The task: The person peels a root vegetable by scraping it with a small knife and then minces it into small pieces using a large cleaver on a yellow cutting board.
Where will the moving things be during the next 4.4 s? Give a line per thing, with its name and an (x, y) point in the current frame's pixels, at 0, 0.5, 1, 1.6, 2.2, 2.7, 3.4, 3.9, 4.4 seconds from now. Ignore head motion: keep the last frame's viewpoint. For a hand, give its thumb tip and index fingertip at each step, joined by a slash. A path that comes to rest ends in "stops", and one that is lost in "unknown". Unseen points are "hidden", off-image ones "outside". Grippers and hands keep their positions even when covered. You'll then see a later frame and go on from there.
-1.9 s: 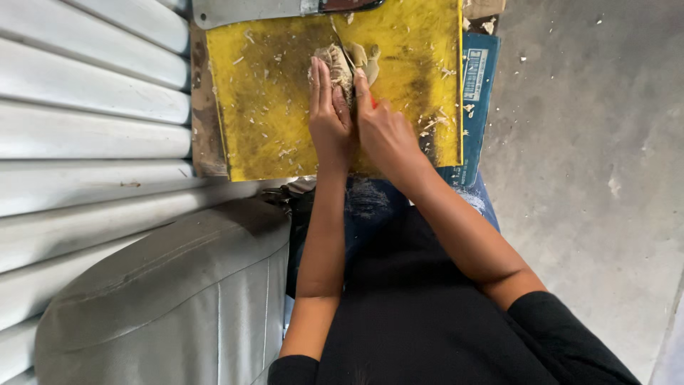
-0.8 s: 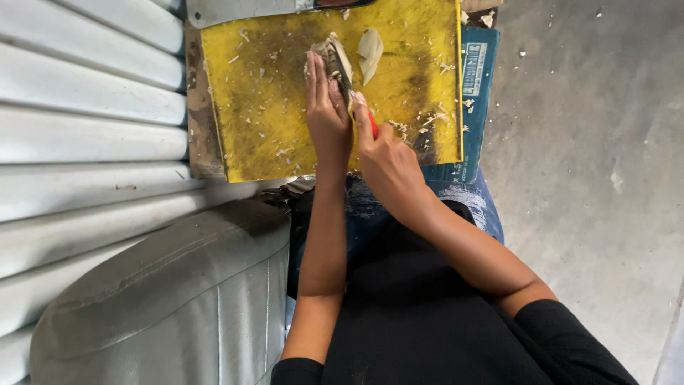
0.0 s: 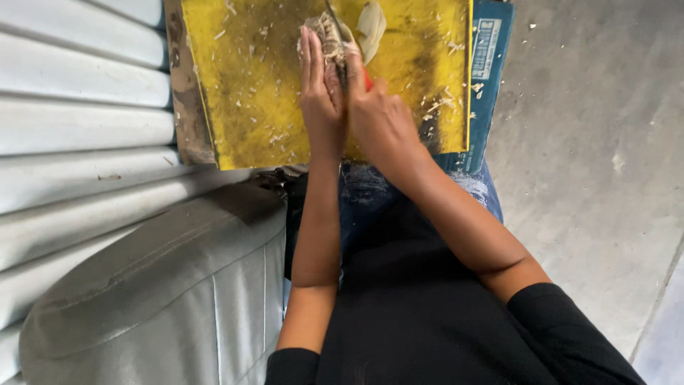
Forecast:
pale fibrous root vegetable: (326, 43) (326, 46) (325, 47) (329, 58) (330, 67) (336, 79) (333, 80) (316, 75) (297, 70)
small red-handled knife: (349, 51) (362, 96) (350, 62) (362, 96) (382, 120) (404, 102) (385, 112) (369, 95) (341, 113)
left hand: (329, 65)/(310, 30) (333, 67)/(308, 37) (331, 67)/(307, 36) (333, 70)/(309, 37) (329, 71)/(309, 38) (321, 80)/(343, 41) (324, 108)/(330, 40) (311, 64)/(295, 38) (299, 74)/(264, 46)
right hand: (371, 96)/(363, 46) (389, 151)/(376, 89) (372, 119)/(364, 63) (385, 145)/(376, 90) (406, 155)/(391, 112) (418, 143)/(416, 89) (399, 148)/(393, 96) (388, 137)/(380, 79) (371, 165)/(350, 114)

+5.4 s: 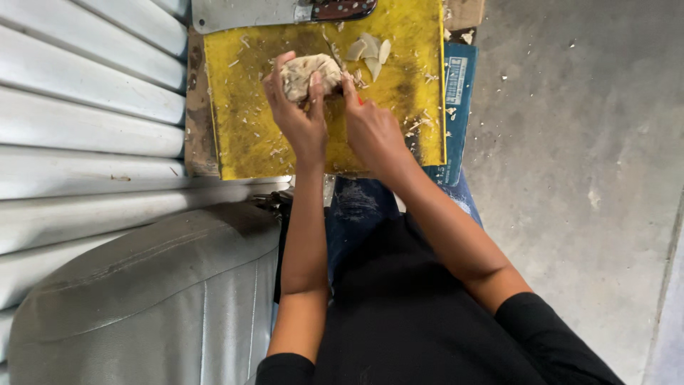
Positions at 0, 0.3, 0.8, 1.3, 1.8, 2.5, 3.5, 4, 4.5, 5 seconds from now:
pale fibrous root vegetable: (310, 78) (309, 79) (307, 77) (306, 78) (312, 83) (314, 95) (312, 92) stops
small red-handled knife: (346, 79) (358, 102) (333, 82) (340, 83) (363, 102) (350, 96) (352, 116) (355, 112) (358, 100) (339, 91)
left hand: (317, 75)/(288, 54) (314, 77)/(282, 60) (312, 75)/(282, 60) (313, 77)/(285, 61) (316, 84)/(293, 63) (318, 107)/(296, 79) (318, 99)/(296, 78) (318, 95)/(293, 75) (319, 97)/(293, 75) (320, 93)/(300, 76)
right hand: (365, 121)/(353, 73) (387, 151)/(369, 93) (360, 132)/(347, 77) (358, 135)/(351, 83) (384, 151)/(372, 95) (368, 145)/(359, 96) (375, 163)/(359, 110) (377, 157)/(362, 107) (385, 143)/(368, 93) (360, 133)/(345, 82)

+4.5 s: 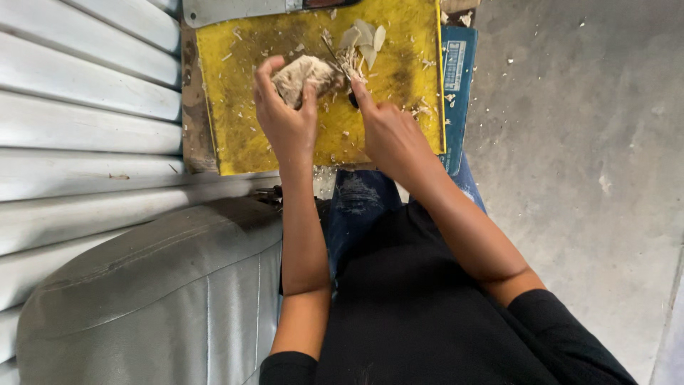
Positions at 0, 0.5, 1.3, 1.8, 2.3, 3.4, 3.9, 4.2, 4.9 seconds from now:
pale fibrous root vegetable: (302, 79) (304, 74) (285, 83) (285, 91) (307, 83) (313, 75) stops
small red-handled knife: (351, 83) (331, 75) (358, 86) (319, 85) (357, 102) (350, 90) (370, 105) (354, 100) (368, 98)
left hand: (311, 82)/(283, 60) (312, 78)/(290, 60) (286, 85)/(260, 91) (296, 92)/(269, 85) (329, 85)/(311, 65) (325, 82)/(317, 71) stops
right hand: (381, 128)/(361, 76) (355, 118)/(337, 65) (385, 123)/(365, 72) (350, 126)/(326, 84) (384, 145)/(362, 98) (378, 139)/(355, 92) (399, 143)/(377, 100) (382, 144)/(357, 96) (397, 136)/(374, 89)

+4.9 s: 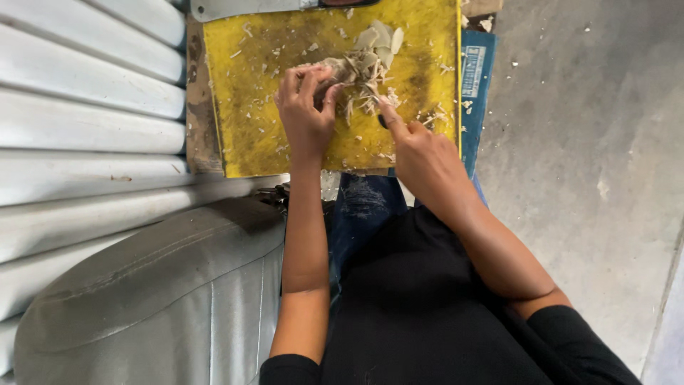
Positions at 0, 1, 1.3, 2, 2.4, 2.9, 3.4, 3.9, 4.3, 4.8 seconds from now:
small red-handled knife: (381, 105) (385, 113) (371, 101) (385, 109) (363, 86) (379, 113) (366, 94) (371, 109) (368, 101) (347, 73)
right hand: (408, 145)/(387, 96) (409, 155)/(392, 106) (396, 145)/(377, 92) (412, 152)/(394, 104) (384, 123)/(372, 81) (407, 150)/(383, 104) (392, 129)/(373, 85) (393, 154)/(378, 104) (397, 145)/(377, 92) (377, 117)/(354, 66)

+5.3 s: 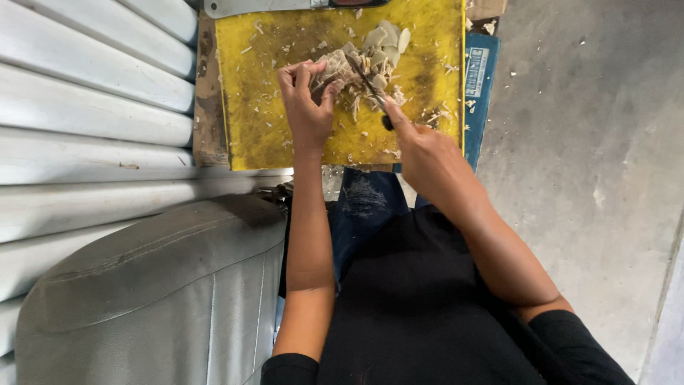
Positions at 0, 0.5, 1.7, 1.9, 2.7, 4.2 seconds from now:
small red-handled knife: (383, 105) (361, 89) (368, 99) (354, 81) (380, 110) (377, 109)
left hand: (335, 81)/(323, 67) (336, 84)/(324, 68) (331, 87)/(316, 73) (332, 85)/(315, 73) (326, 82)/(307, 70) (337, 98)/(310, 68)
right hand: (415, 145)/(392, 95) (382, 135)/(367, 89) (396, 142)/(376, 94) (386, 123)/(362, 77) (412, 155)/(390, 104) (412, 151)/(385, 103)

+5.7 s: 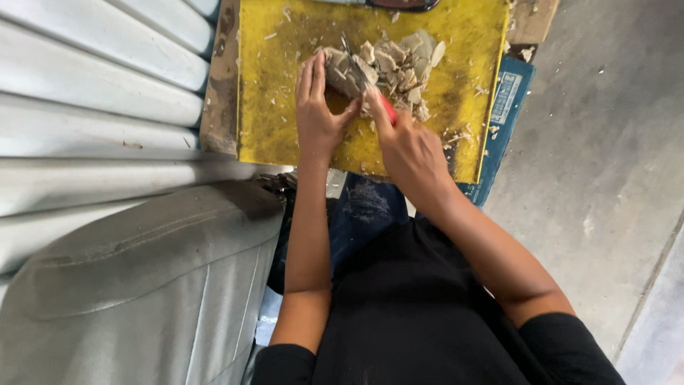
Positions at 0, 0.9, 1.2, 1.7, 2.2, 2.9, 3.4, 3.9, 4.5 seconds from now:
small red-handled knife: (370, 91) (389, 110) (376, 112) (358, 82) (362, 86) (386, 102) (399, 103) (378, 80) (405, 96)
left hand: (371, 98)/(318, 50) (361, 98)/(317, 51) (370, 97)/(315, 51) (366, 94)/(313, 52) (366, 94)/(316, 56) (369, 100)/(314, 52) (367, 98)/(325, 38) (364, 101)/(329, 51) (371, 98)/(327, 56)
right hand: (395, 133)/(377, 88) (416, 150)/(396, 106) (404, 156)/(380, 116) (384, 124)/(365, 81) (387, 127)/(366, 86) (407, 146)/(392, 98) (418, 134)/(408, 92) (407, 123)/(387, 72) (417, 132)/(412, 87)

